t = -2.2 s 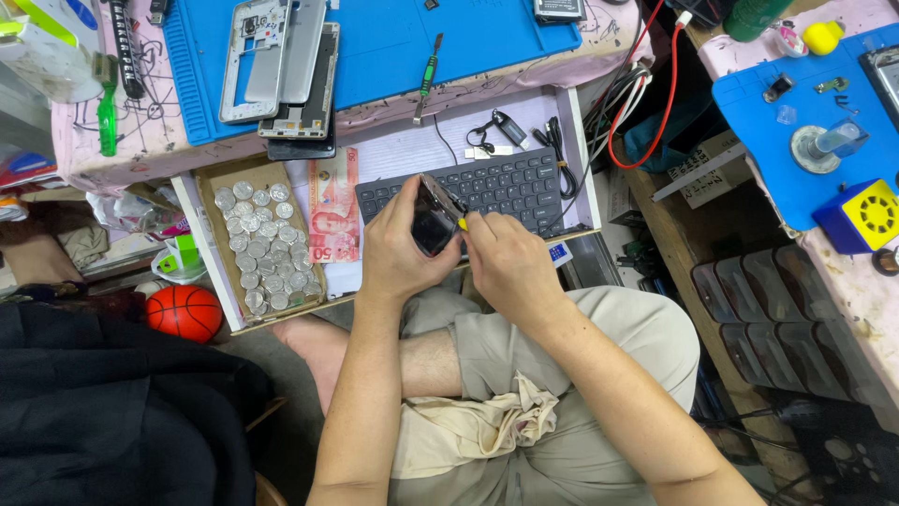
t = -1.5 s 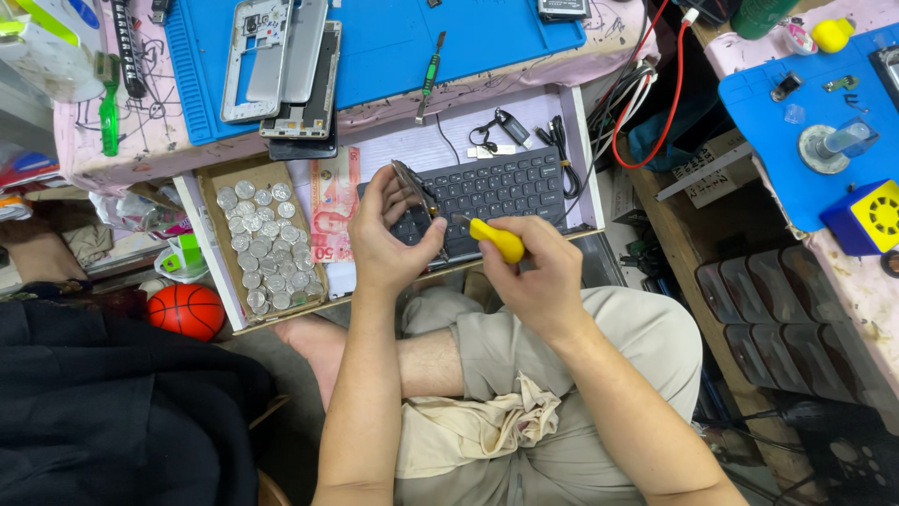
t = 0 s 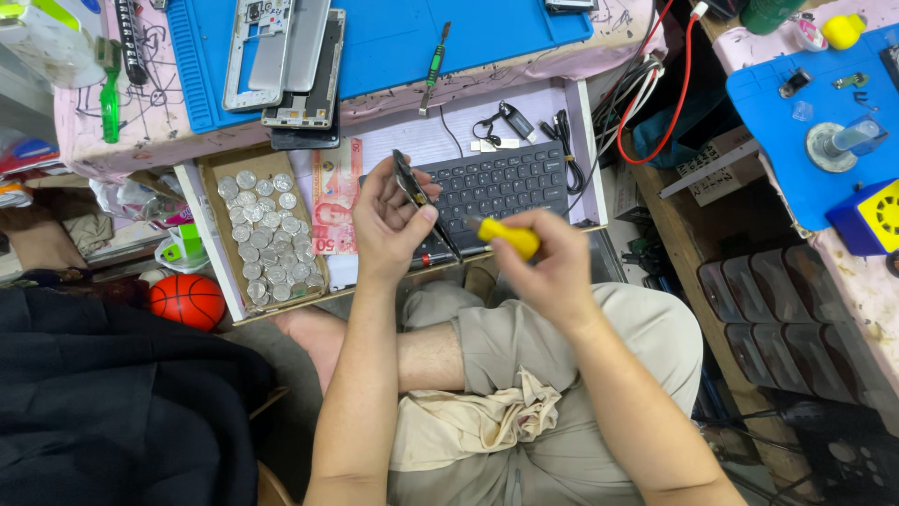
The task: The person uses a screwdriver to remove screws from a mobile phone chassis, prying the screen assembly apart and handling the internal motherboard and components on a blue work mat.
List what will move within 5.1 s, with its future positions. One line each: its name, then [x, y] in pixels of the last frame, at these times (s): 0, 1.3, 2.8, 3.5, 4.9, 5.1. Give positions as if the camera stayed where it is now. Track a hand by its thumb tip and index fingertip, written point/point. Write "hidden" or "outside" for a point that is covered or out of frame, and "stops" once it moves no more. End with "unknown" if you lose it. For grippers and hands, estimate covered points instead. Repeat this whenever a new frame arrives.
yellow-handled pry blade: [506, 236] [457, 231] [521, 204] [519, 197] [470, 240] [473, 239]
phone display panel: [412, 188] [417, 200] [449, 226] [461, 226] [427, 180] [418, 174]
grey and silver phone mid-plate: [426, 205] [430, 197] [489, 213] [488, 208] [445, 168] [443, 163]
left hand: [431, 208]/[405, 159] [446, 212]/[395, 162] [463, 254]/[455, 190] [471, 256]/[458, 194] [460, 214]/[418, 175] [453, 212]/[410, 173]
right hand: [495, 240]/[503, 224] [472, 247]/[462, 228] [501, 216]/[498, 183] [499, 211]/[495, 174] [464, 241]/[473, 235] [458, 239]/[468, 233]

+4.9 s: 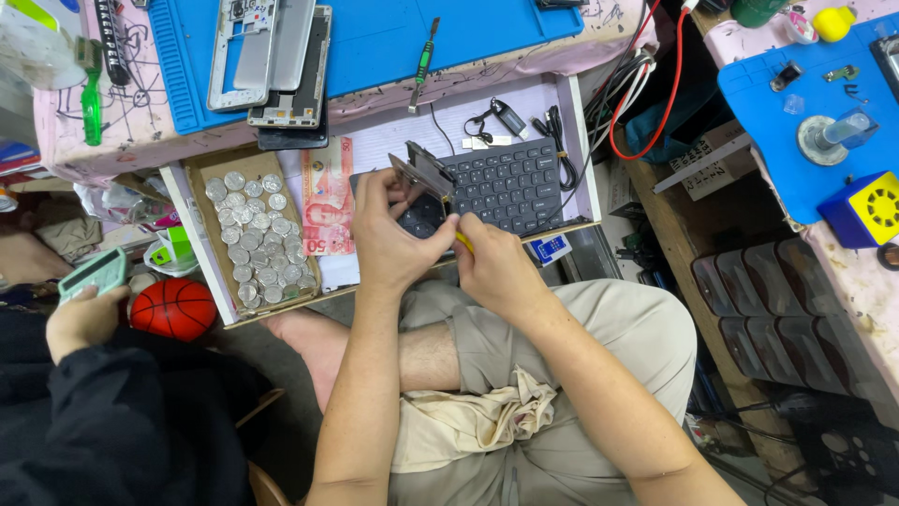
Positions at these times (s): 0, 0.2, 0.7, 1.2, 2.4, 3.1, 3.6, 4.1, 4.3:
yellow-handled pry blade: [462, 240] [465, 239] [470, 228] [505, 207] [555, 202] [521, 197] [508, 214] [501, 220] [501, 220]
phone display panel: [417, 180] [408, 174] [393, 183] [377, 184] [351, 216] [389, 200] [391, 194] [405, 189] [412, 185]
grey and silver phone mid-plate: [433, 170] [431, 164] [434, 164] [405, 168] [540, 175] [469, 202] stops
left hand: [452, 213]/[407, 175] [445, 211]/[399, 173] [440, 209]/[389, 174] [418, 204]/[374, 167] [391, 240]/[349, 175] [363, 231]/[396, 161] [353, 212]/[400, 161] [370, 196]/[414, 160] [384, 195]/[425, 163]
right hand: [456, 240]/[465, 234] [451, 239]/[460, 233] [454, 226]/[465, 221] [485, 216]/[497, 173] [527, 183]/[520, 192] [498, 197]/[503, 172] [501, 215]/[499, 191] [449, 259]/[444, 238] [453, 255]/[442, 245]

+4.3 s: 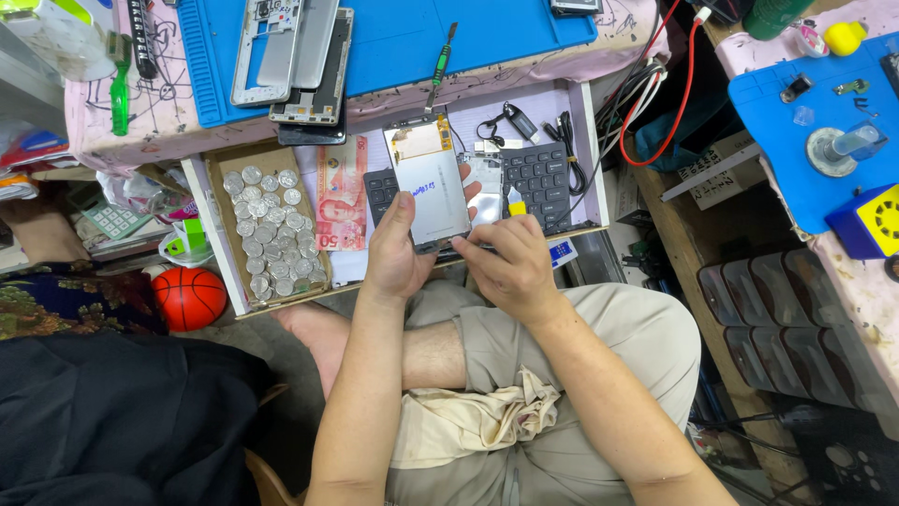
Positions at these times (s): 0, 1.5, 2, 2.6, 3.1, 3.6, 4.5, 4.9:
phone display panel: [428, 183] [665, 115] hidden hidden hidden hidden hidden hidden
grey and silver phone mid-plate: [485, 187] [485, 187] [481, 205] [474, 195] [474, 174] [466, 182] stops
left hand: [402, 191]/[442, 162] [410, 188]/[445, 176] [463, 224]/[453, 200] [451, 211]/[447, 202] [401, 188]/[399, 182] [419, 201]/[421, 192] [433, 210]/[433, 203] [462, 235]/[461, 222]
right hand: [466, 253]/[457, 242] [690, 189]/[667, 179] unknown

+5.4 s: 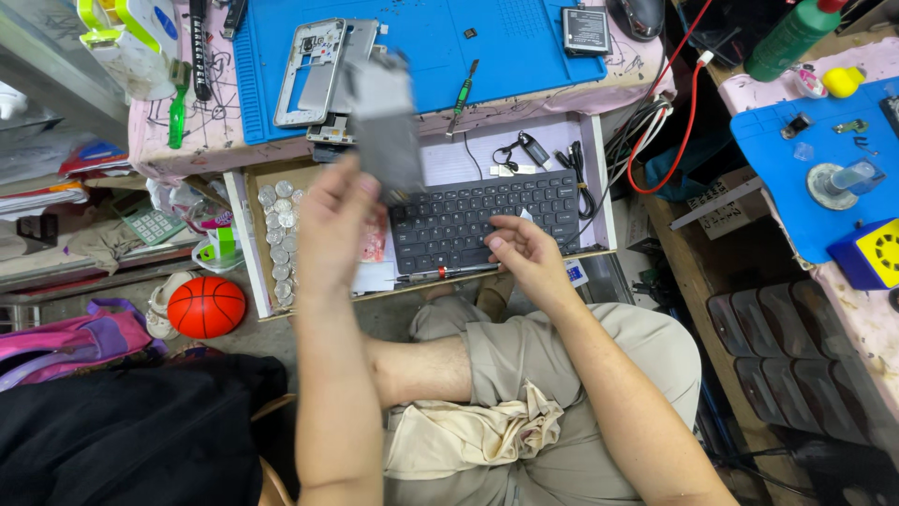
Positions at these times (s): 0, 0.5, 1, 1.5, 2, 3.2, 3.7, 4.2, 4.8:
grey and silver phone mid-plate: [385, 126] [308, 47] [308, 47] [308, 47] [308, 47] [295, 51] [291, 28] [312, 46] [356, 46]
stack of silver and black phone housings: [323, 79] [323, 79] [323, 79] [323, 79] [323, 79] [345, 88] [341, 83] [346, 82] [365, 87]
left hand: [371, 181]/[364, 156] [244, 59]/[250, 57] [418, 237]/[421, 227] [454, 266]/[453, 259] [338, 145]/[340, 137] [330, 85]/[284, 57] [302, 62]/[274, 43] [334, 79]/[279, 33] [382, 78]/[319, 26]
right hand: [497, 244]/[492, 222] [490, 253]/[484, 238] [493, 248]/[488, 239] stops

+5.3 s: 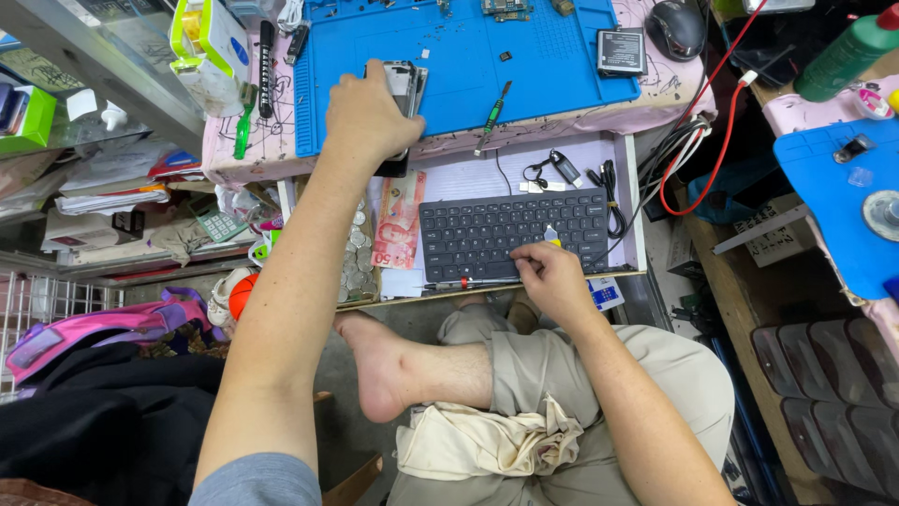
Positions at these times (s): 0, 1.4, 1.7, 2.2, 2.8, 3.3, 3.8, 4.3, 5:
grey and silver phone mid-plate: [399, 87] [339, 105] [468, 251] [518, 271] [555, 258] [546, 253] [531, 260] [530, 265] [496, 262]
stack of silver and black phone housings: [406, 107] [327, 114] [457, 257] [533, 269] [560, 266] [553, 261] [539, 266] [537, 273] [511, 264]
left hand: [415, 119]/[366, 66] [347, 139]/[332, 91] [459, 277]/[459, 213] [481, 278]/[483, 242] [533, 315]/[529, 273] [485, 255]/[479, 212] [337, 116]/[348, 111] [504, 264]/[504, 258] [496, 315]/[478, 280]
right hand: [520, 262]/[513, 254] [520, 264]/[515, 256] [529, 265]/[524, 221] [549, 234]/[547, 222] [565, 236]/[572, 216] [552, 247]/[557, 216] [531, 256]/[550, 206] [541, 265]/[529, 217] [509, 261]/[515, 217]

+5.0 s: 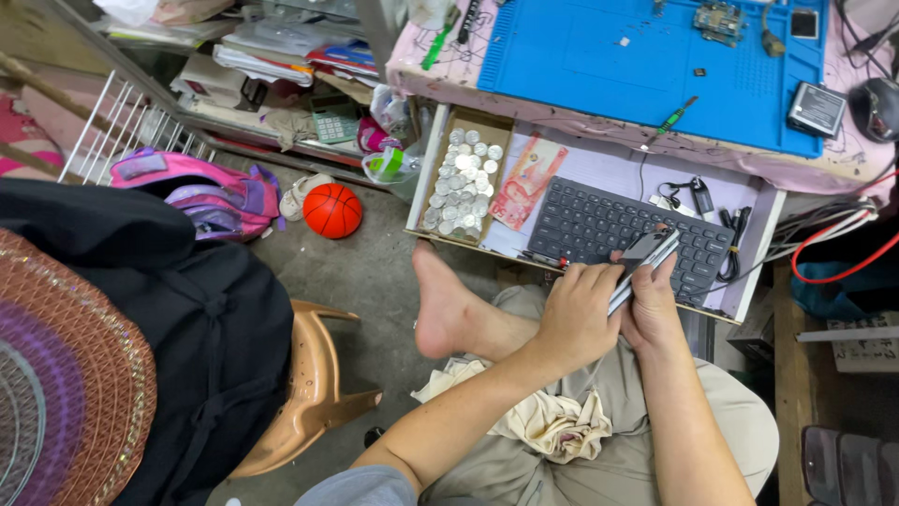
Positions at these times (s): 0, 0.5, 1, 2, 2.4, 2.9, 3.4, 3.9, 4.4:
grey and silver phone mid-plate: [636, 261] [434, 198] hidden hidden hidden hidden hidden hidden hidden
stack of silver and black phone housings: [642, 271] [427, 201] [398, 183] [351, 152] [365, 140] [386, 133] [390, 133] stops
clear plastic bag with green packaging: [392, 162] [392, 162] [392, 162] [370, 177] [383, 178] [403, 165] [418, 163] [413, 178] [408, 175]
left hand: [621, 309]/[620, 269] [424, 230]/[411, 210] [369, 161]/[372, 145] [334, 163]/[326, 151] [357, 168]/[343, 158] [383, 163]/[372, 154] [388, 159]/[386, 161] [385, 156]/[379, 149] [375, 154]/[370, 150]
right hand: [644, 267]/[659, 231] [567, 262]/[581, 218] [355, 249]/[370, 209] [343, 244]/[340, 257] [350, 240]/[350, 251] [375, 239]/[386, 243] [392, 235]/[401, 226] [381, 231]/[389, 215] [391, 221]/[399, 193]

